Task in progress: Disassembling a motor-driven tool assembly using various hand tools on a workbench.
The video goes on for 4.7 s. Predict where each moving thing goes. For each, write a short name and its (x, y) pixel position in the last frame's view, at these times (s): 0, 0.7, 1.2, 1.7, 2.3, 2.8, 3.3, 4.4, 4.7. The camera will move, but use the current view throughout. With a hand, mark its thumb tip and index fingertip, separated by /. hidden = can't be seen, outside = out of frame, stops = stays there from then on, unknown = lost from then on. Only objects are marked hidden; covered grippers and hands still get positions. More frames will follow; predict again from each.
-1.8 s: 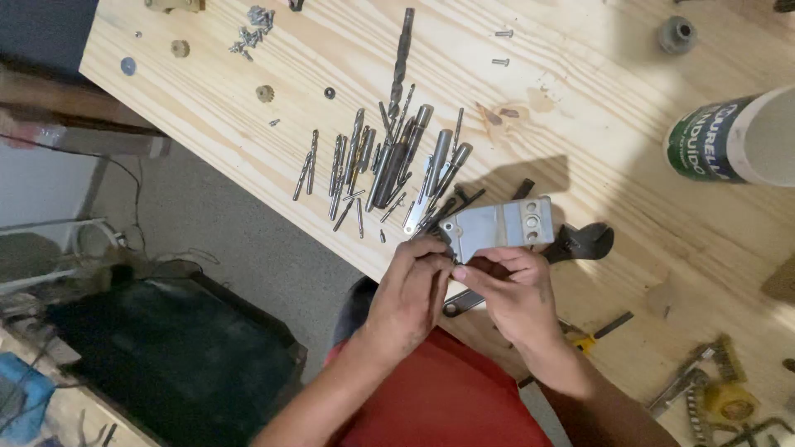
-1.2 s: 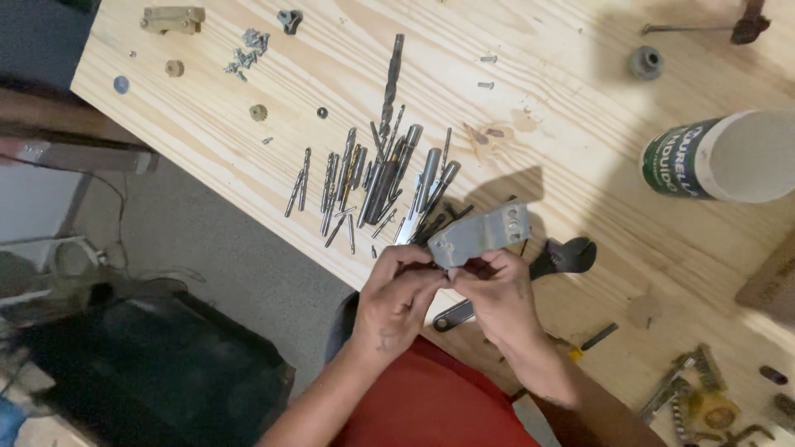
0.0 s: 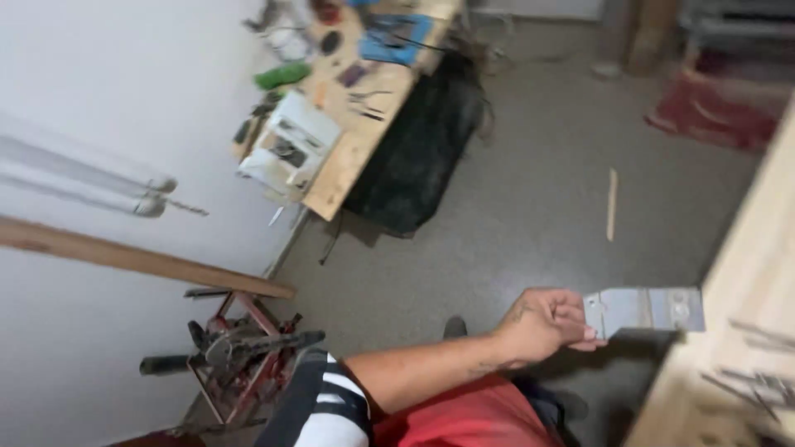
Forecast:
bent metal bracket plate: (642, 310) (355, 194) (307, 175) (327, 144) (321, 140) (317, 137) (319, 136) (315, 137) (334, 147)
left hand: (595, 328)/(594, 318) (347, 225)/(347, 214) (305, 193)/(311, 188) (330, 159)/(325, 157) (320, 156)/(317, 159) (315, 156)/(315, 160) (325, 156)/(321, 158) (320, 159)/(315, 160) (327, 162)/(324, 161)

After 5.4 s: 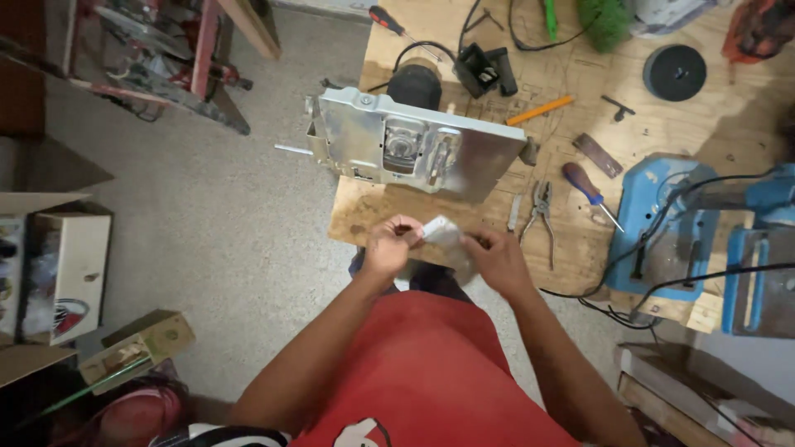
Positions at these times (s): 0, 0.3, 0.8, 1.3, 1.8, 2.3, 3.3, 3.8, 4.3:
bent metal bracket plate: (448, 240) (461, 196) (462, 186) (473, 179) (467, 182) (471, 186) (473, 187) (472, 185) (470, 173)
left hand: (422, 229)/(423, 222) (433, 196)/(432, 192) (432, 186)/(432, 181) (433, 184)/(433, 181) (432, 192)/(429, 186) (440, 197)/(433, 186) (435, 198)/(433, 188) (433, 199)/(430, 188) (433, 189)/(431, 177)
right hand: (460, 236)/(461, 233) (469, 184)/(471, 182) (471, 173)/(473, 165) (491, 201)/(490, 204) (497, 197)/(486, 209) (501, 205)/(496, 205) (450, 216)/(458, 213) (448, 194)/(456, 186) (446, 181)/(452, 177)

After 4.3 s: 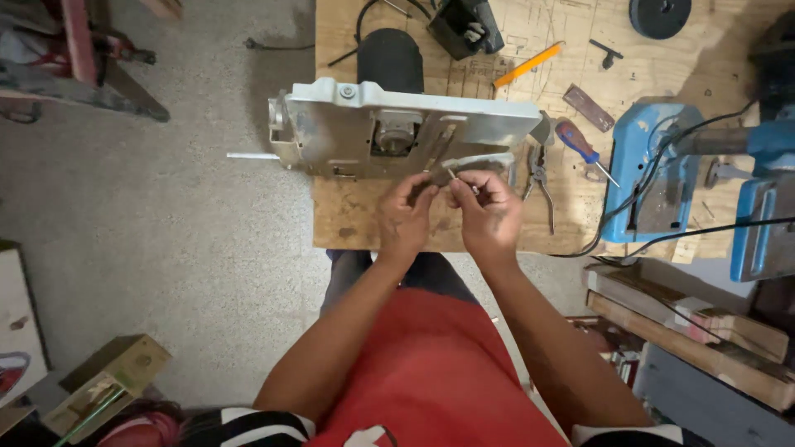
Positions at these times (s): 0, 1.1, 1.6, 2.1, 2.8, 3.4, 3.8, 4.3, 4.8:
bent metal bracket plate: (475, 165) (467, 150) (462, 152) (460, 144) (469, 150) (479, 148) stops
left hand: (434, 189)/(430, 175) (428, 169)/(425, 156) (422, 165)/(419, 152) (418, 160)/(417, 151) (425, 162)/(423, 163) (434, 171)/(432, 169) stops
right hand: (454, 183)/(459, 177) (446, 163)/(441, 166) (449, 172)/(444, 176) (447, 161)/(441, 173) (444, 155)/(433, 170) (437, 155)/(438, 169) (447, 145)/(437, 170) (434, 148)/(449, 159) (443, 149)/(439, 164)

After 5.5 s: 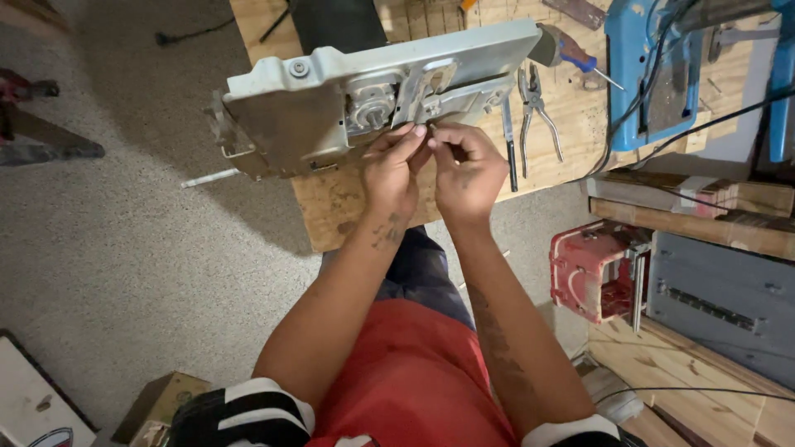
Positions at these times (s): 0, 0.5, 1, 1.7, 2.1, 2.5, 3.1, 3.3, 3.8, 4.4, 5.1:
left hand: (422, 126)/(415, 127) (424, 126)/(415, 124) (425, 125)/(416, 125) (416, 124)/(411, 126) (410, 124)/(409, 126) (408, 121)/(410, 125) (406, 123)/(410, 126) (407, 124)/(411, 124) (406, 128)/(412, 122) (405, 131)/(415, 123) (398, 133)/(410, 124)
right hand: (436, 136)/(438, 133) (431, 135)/(439, 137) (428, 133)/(434, 140) (421, 129)/(429, 133) (427, 131)/(431, 129) (425, 123)/(427, 125) (419, 119)/(423, 136) (417, 120)/(425, 134) (427, 121)/(423, 138) (428, 116)/(426, 132) (429, 121)/(418, 142)

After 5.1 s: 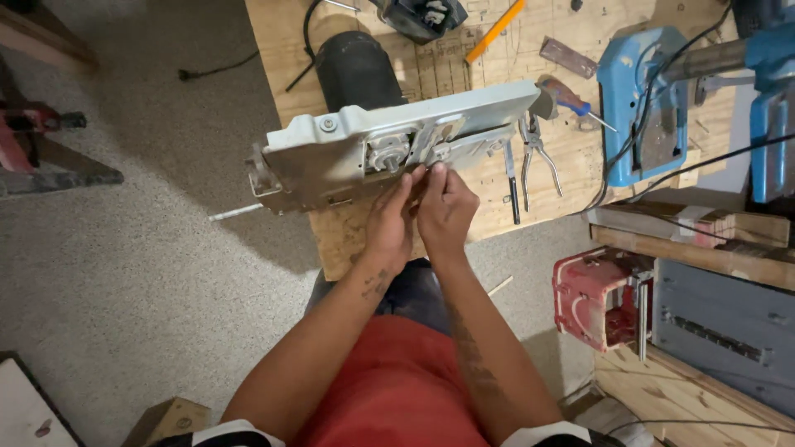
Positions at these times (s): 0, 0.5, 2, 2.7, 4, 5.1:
left hand: (410, 175)/(421, 165) (409, 171)/(423, 165) (410, 171)/(425, 160) (411, 182)/(415, 180) (433, 173)/(431, 172) (452, 177)/(447, 179)
right hand: (439, 166)/(429, 183) (438, 164)/(437, 177) (436, 163)/(428, 177) (440, 168)/(422, 183) (565, 178)/(555, 168) (556, 206)/(547, 202)

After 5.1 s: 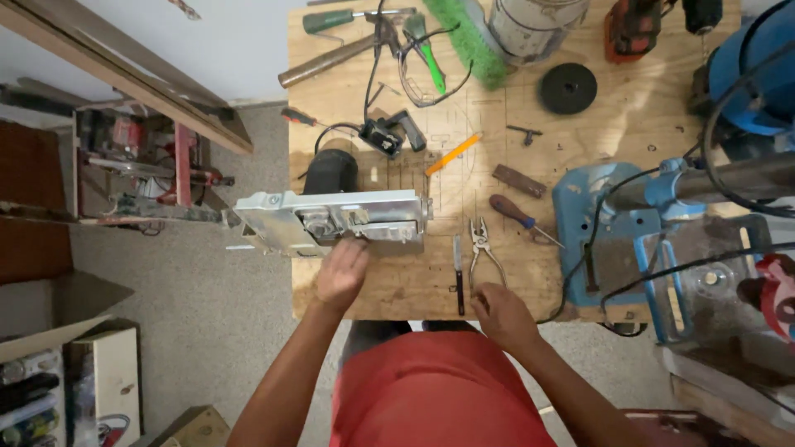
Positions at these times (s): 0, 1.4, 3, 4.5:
left hand: (368, 254)/(366, 255) (362, 245)/(367, 247) (334, 353)/(347, 339) unknown
right hand: (473, 302)/(474, 299) (470, 293)/(471, 289) (412, 333)/(415, 334) outside

